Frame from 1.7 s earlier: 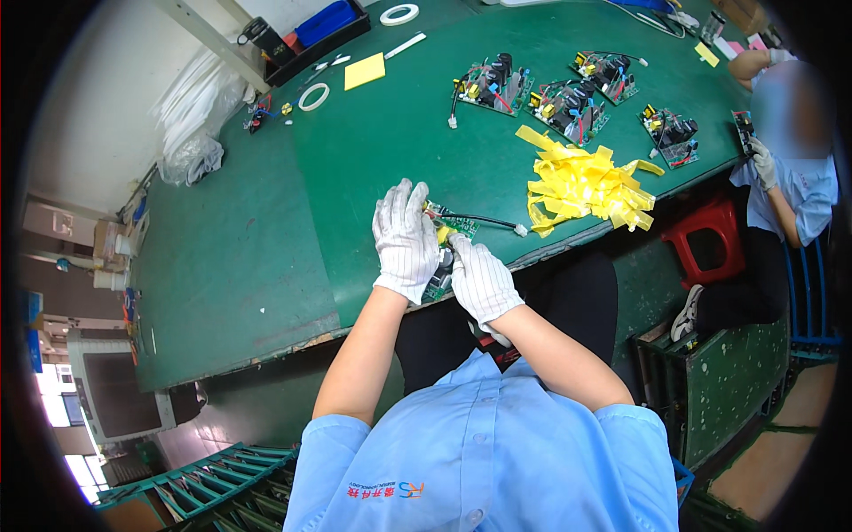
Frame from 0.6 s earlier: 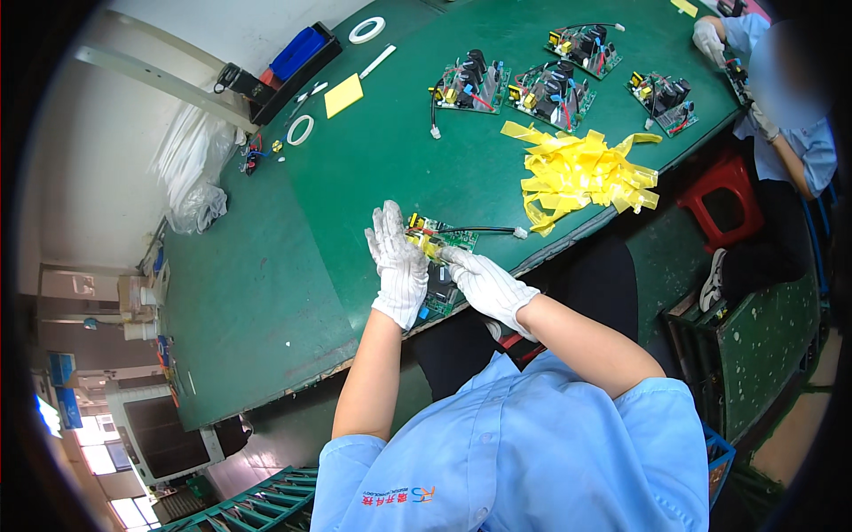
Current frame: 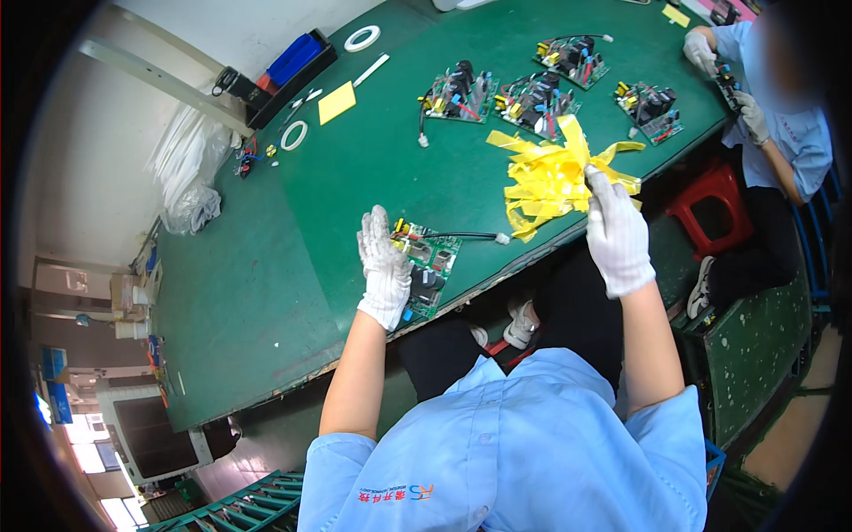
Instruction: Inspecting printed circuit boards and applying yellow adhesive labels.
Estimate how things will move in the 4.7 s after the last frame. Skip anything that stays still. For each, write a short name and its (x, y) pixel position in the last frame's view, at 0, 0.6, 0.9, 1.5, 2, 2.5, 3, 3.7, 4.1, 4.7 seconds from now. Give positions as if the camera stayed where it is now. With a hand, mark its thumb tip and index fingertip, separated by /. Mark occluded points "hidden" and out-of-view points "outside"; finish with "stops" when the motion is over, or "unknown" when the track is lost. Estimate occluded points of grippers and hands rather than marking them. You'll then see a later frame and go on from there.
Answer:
green circuit board with black cable: (423, 270) (422, 265) (417, 259) (427, 293) (435, 299) (432, 302) stops
small flat metal blade: hidden (591, 267) (551, 287) (481, 295) (452, 298) (449, 296) (460, 280) (440, 273) (454, 295) (452, 295)
small yellow tape piece: hidden hidden hidden (433, 275) (445, 280) (442, 284) (451, 269) hidden hidden hidden
left hand: (406, 246)/(377, 209) (441, 283)/(426, 261) (412, 245)/(412, 242) (383, 271)/(419, 263) (392, 266)/(432, 266) (389, 266)/(430, 264) (391, 266)/(432, 263) (391, 267)/(429, 264) (388, 269)/(430, 269) (387, 268)/(426, 271)
right hand: (591, 206)/(586, 180) (592, 286)/(598, 254) (559, 302)/(564, 273) (492, 310)/(489, 290) (466, 307)/(462, 295) (463, 304)/(461, 293) (467, 284)/(451, 269) (455, 275)/(441, 253) (468, 303)/(465, 291) (467, 304)/(462, 291)

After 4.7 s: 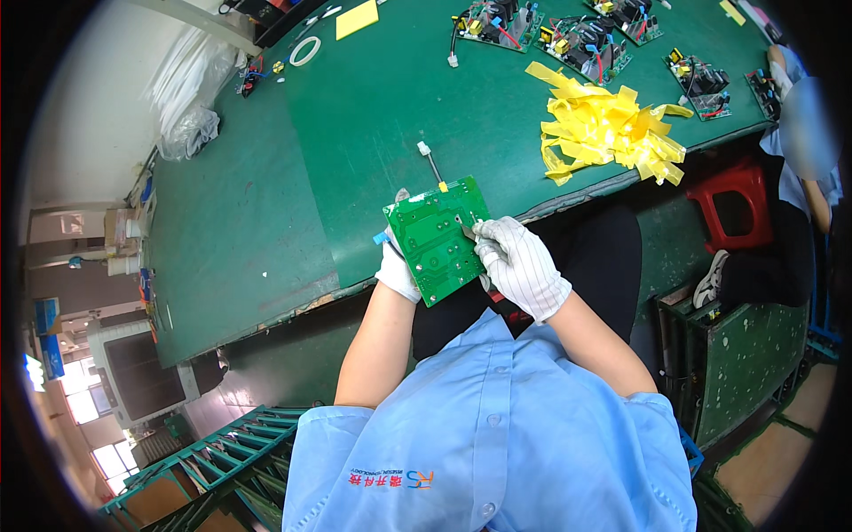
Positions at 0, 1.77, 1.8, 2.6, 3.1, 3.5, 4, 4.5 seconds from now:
small flat metal blade: (469, 233) (472, 235) (471, 234) (455, 198) (460, 204) (456, 202) hidden hidden
small yellow tape piece: (443, 188) (445, 187) (445, 188) (446, 188) (448, 187) (445, 188) (464, 159) hidden
left hand: (395, 195)/(440, 202) (396, 193)/(442, 196) (396, 194)/(443, 196) (402, 192)/(445, 193) (401, 194)/(447, 195) (403, 191)/(446, 194) (398, 194)/(448, 192) (407, 193)/(458, 191)
right hand: (484, 245)/(481, 229) (487, 242)/(478, 212) (487, 242)/(477, 213) (470, 212)/(456, 184) (477, 209)/(468, 173) (474, 215)/(459, 181) (485, 184)/(465, 161) (612, 166)/(609, 148)

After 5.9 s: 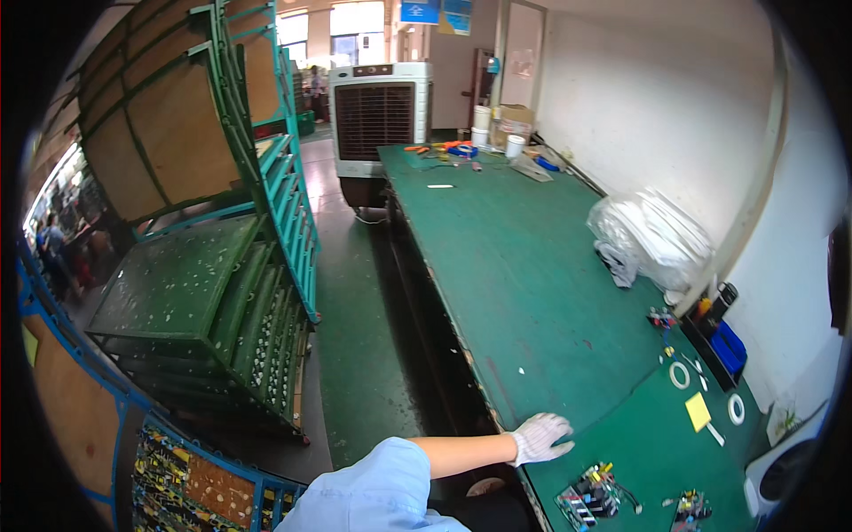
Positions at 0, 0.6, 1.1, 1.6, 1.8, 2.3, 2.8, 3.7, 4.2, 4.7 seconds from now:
small flat metal blade: hidden hidden hidden hidden hidden hidden outside (635, 484) stops
left hand: (570, 447)/(568, 434) (556, 457)/(554, 443) (554, 452)/(553, 441) (539, 461)/(547, 455) (541, 474)/(552, 470) (505, 481)/(529, 467) (511, 488)/(527, 476) (554, 482)/(573, 452) (544, 518)/(592, 479) (568, 508)/(602, 468)
right hand: outside (612, 500)/(620, 498) (610, 493)/(614, 488) outside/(578, 529) outside outside/(573, 521) outside/(586, 521) (632, 489)/(638, 489) stops

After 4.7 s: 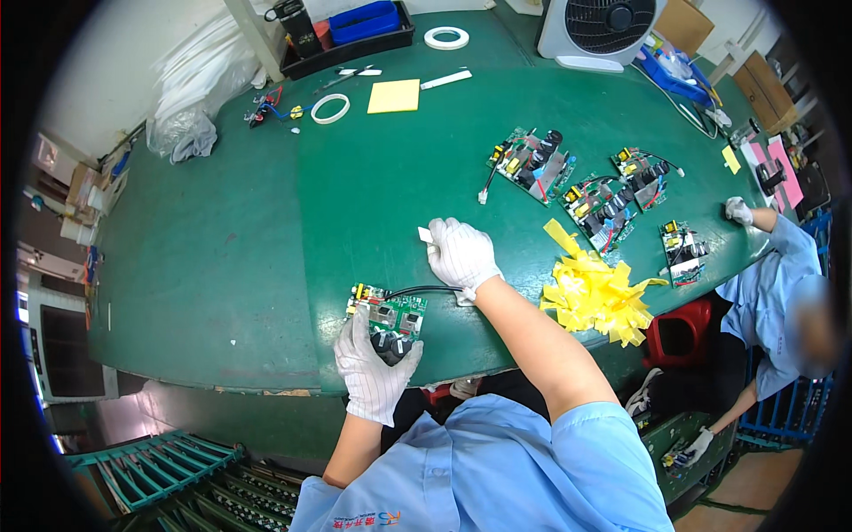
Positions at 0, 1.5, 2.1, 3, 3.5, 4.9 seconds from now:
small flat metal blade: (426, 235) (436, 231) (436, 230) (437, 231) (441, 229) (454, 223)
left hand: (407, 346)/(356, 306) (294, 335)/(300, 315) (297, 336)/(304, 316) (298, 336)/(304, 316) (299, 335)/(308, 315) (295, 344)/(310, 318)
right hand: (434, 243)/(438, 234) (440, 236)/(443, 227) (441, 235)/(442, 226) (441, 235)/(442, 224) (444, 235)/(444, 222) (449, 226)/(452, 216)

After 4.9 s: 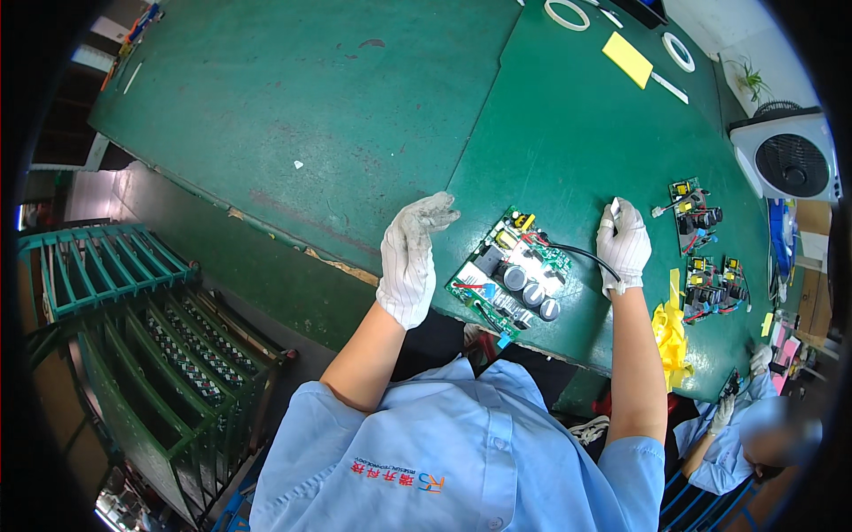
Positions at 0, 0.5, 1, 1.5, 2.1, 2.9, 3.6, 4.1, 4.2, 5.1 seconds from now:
small flat metal blade: (615, 207) (612, 205) (607, 203) (586, 195) (580, 187) (580, 185) (580, 186) (578, 185) (582, 186) (591, 194)
left hand: (417, 221)/(436, 197) (410, 217)/(435, 196) (413, 217)/(431, 196) (402, 210)/(409, 187) (401, 196)/(415, 182) (410, 194)/(421, 184) (403, 189)/(413, 178) (403, 189)/(411, 179) (403, 189)/(409, 176) (468, 274)/(510, 245)
right hand: (611, 207)/(616, 200) (609, 207)/(614, 198) (606, 207)/(612, 200) (590, 210)/(596, 204) (583, 205)/(590, 199) (583, 202)/(589, 197) (583, 203)/(590, 198) (581, 202)/(588, 197) (583, 202)/(590, 197) (593, 205)/(600, 204)

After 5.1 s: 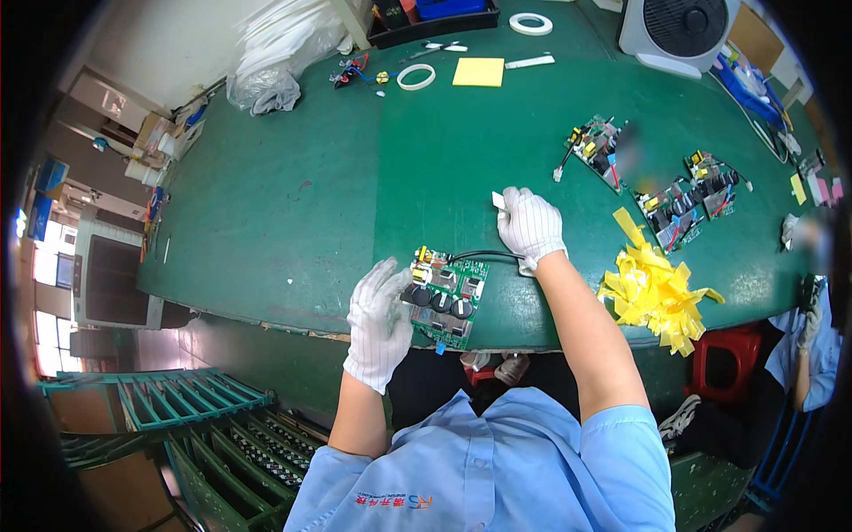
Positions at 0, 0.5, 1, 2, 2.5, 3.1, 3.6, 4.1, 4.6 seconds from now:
green circuit board with black cable: (443, 298) (444, 299) (446, 300) (447, 301) (415, 319) hidden hidden hidden hidden
left hand: (396, 308)/(406, 275) (439, 315)/(453, 293) (423, 296)/(454, 280) (445, 315)/(457, 301) (365, 329)/(385, 293) unknown

